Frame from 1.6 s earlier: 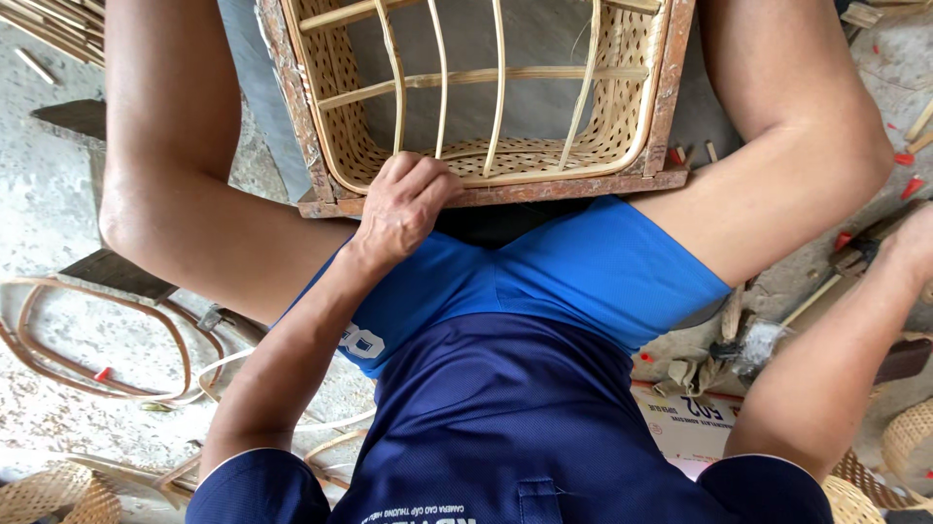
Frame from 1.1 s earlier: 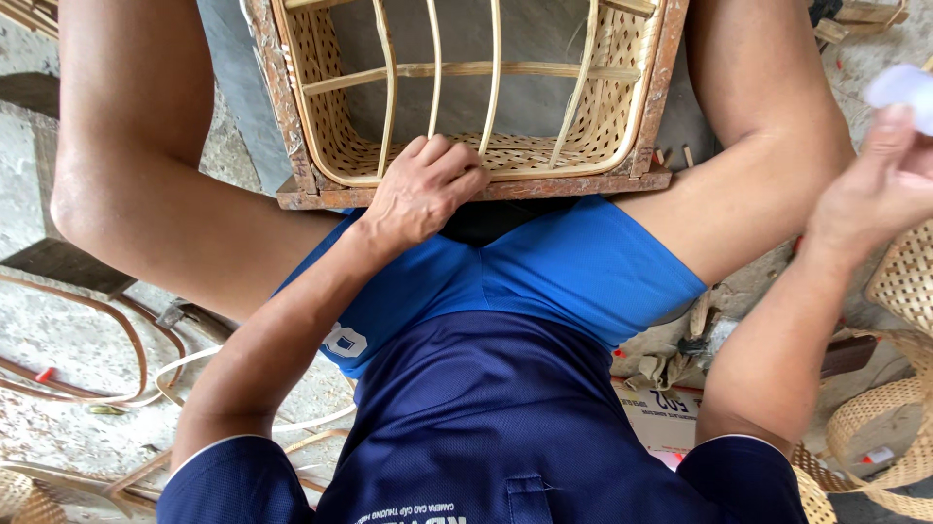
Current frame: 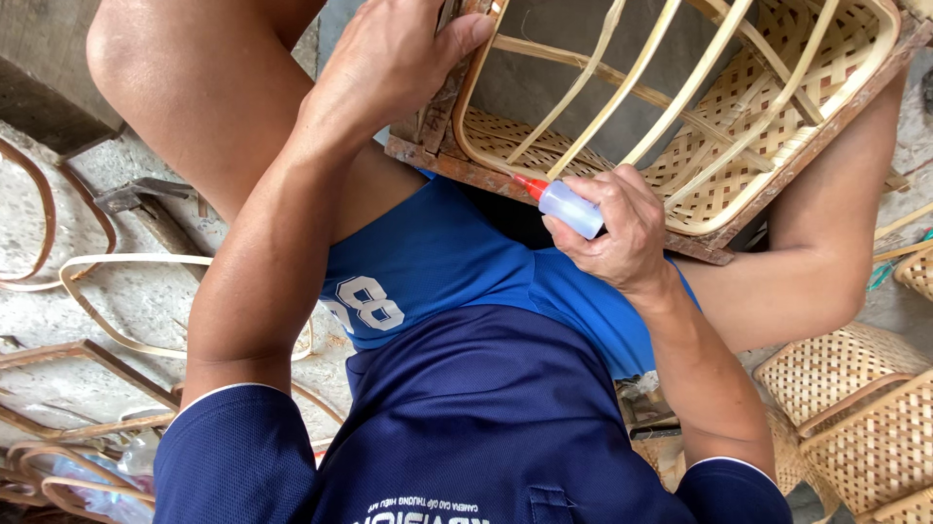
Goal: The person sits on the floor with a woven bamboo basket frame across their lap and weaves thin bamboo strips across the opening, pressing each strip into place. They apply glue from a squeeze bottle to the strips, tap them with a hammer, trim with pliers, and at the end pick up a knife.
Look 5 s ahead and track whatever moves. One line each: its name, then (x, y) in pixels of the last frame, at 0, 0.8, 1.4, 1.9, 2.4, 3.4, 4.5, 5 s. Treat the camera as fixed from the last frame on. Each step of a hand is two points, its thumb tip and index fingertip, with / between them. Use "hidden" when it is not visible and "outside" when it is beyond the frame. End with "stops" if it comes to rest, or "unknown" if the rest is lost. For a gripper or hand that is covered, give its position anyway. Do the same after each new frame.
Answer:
woven bamboo basket in wooden frame: (656, 102) (626, 113) (605, 124) (577, 126) (550, 125) (561, 41) (602, 118) (597, 120)
glue squeeze bottle with red nozzle: (566, 207) (607, 235) (649, 263) (684, 283) (707, 293) (780, 217) outside outside
left hand: (484, 28)/outside (466, 39)/(440, 5) (443, 48)/(435, 17) (421, 52)/(411, 30) (408, 56)/(415, 34) outside (432, 101)/(401, 15) (436, 108)/(401, 21)
right hand: (548, 209)/(575, 182) (591, 234)/(618, 214) (630, 259)/(659, 245) (662, 280)/(694, 267) (689, 291)/(718, 280) (751, 224)/(785, 203) outside outside

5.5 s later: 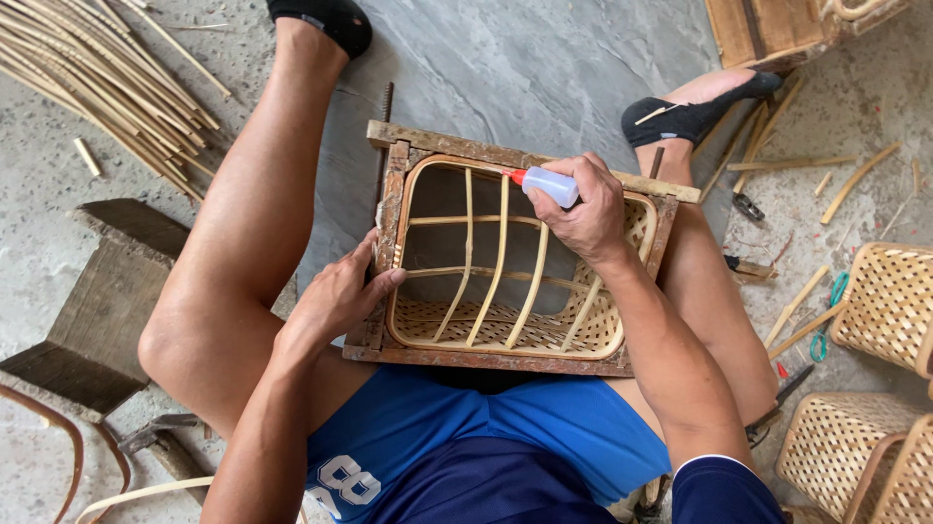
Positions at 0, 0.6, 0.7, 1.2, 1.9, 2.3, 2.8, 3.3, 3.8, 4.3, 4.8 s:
woven bamboo basket in wooden frame: (518, 259) (501, 274) (498, 275) (490, 281) (470, 280) (464, 276) (364, 225) (422, 232) (494, 243) (518, 180) (470, 192)
glue squeeze bottle with red nozzle: (547, 185) (601, 212) (603, 212) (647, 233) (687, 251) (721, 276) (777, 373) (731, 357) stops
left hand: (399, 275)/(369, 228) (390, 282)/(356, 239) (390, 282)/(356, 241) (379, 288)/(356, 249) (367, 292)/(343, 269) (359, 288)/(342, 270) (240, 195)/(241, 200) (307, 149)/(291, 158) (380, 189)/(356, 195) (596, 175)/(547, 127) (510, 348)/(507, 312)
right hand: (529, 188)/(549, 172) (585, 212)/(604, 200) (587, 212)/(606, 202) (630, 230)/(652, 221) (671, 244)/(694, 240) (708, 272)/(723, 262) (764, 360)/(784, 361) (729, 355)/(729, 365) (621, 260)/(603, 262) (593, 164)/(548, 161) (552, 234)/(582, 202)

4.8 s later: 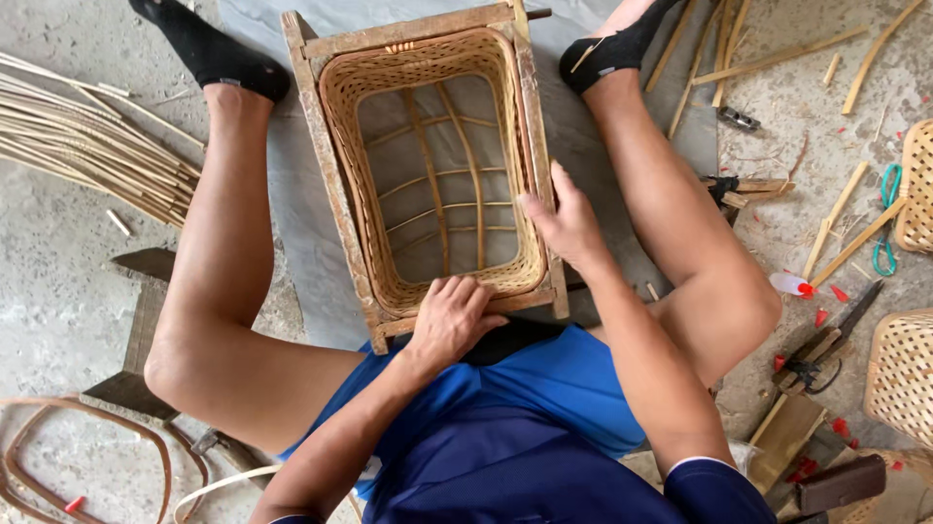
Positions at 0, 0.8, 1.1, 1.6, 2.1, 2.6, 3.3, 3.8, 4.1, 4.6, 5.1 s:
woven bamboo basket in wooden frame: (430, 172) (455, 178) (457, 178) (466, 207) (470, 220) (473, 217) (463, 224) (449, 218) (474, 266) (488, 356) (488, 356)
bent bamboo strip hoop: hidden hidden hidden (474, 192) (459, 209) (925, 280) (916, 342) stops
long dark-bladed knife: (770, 293) (770, 293) (770, 293) (770, 293) (770, 293) (770, 293) (705, 291) (727, 276) (717, 287) (718, 392) (509, 423)
left hand: (503, 321)/(491, 285) (398, 240)/(356, 193) (398, 245)/(358, 198) (372, 239)/(362, 209) (354, 263)/(358, 227) (352, 259)/(349, 228) (341, 251)/(347, 230) (352, 237)/(334, 212) (369, 267)/(341, 241) (508, 372)/(518, 357) (490, 400)/(498, 408)
right hand: (526, 196)/(561, 157) (549, 203)/(583, 161) (553, 212)/(584, 174) (398, 223)/(384, 202) (386, 253)/(384, 244) (809, 192)/(870, 163) (668, 327)/(694, 317) (681, 304)/(699, 289) (689, 311)/(713, 294) (710, 399)/(733, 371) (529, 477)/(530, 444)

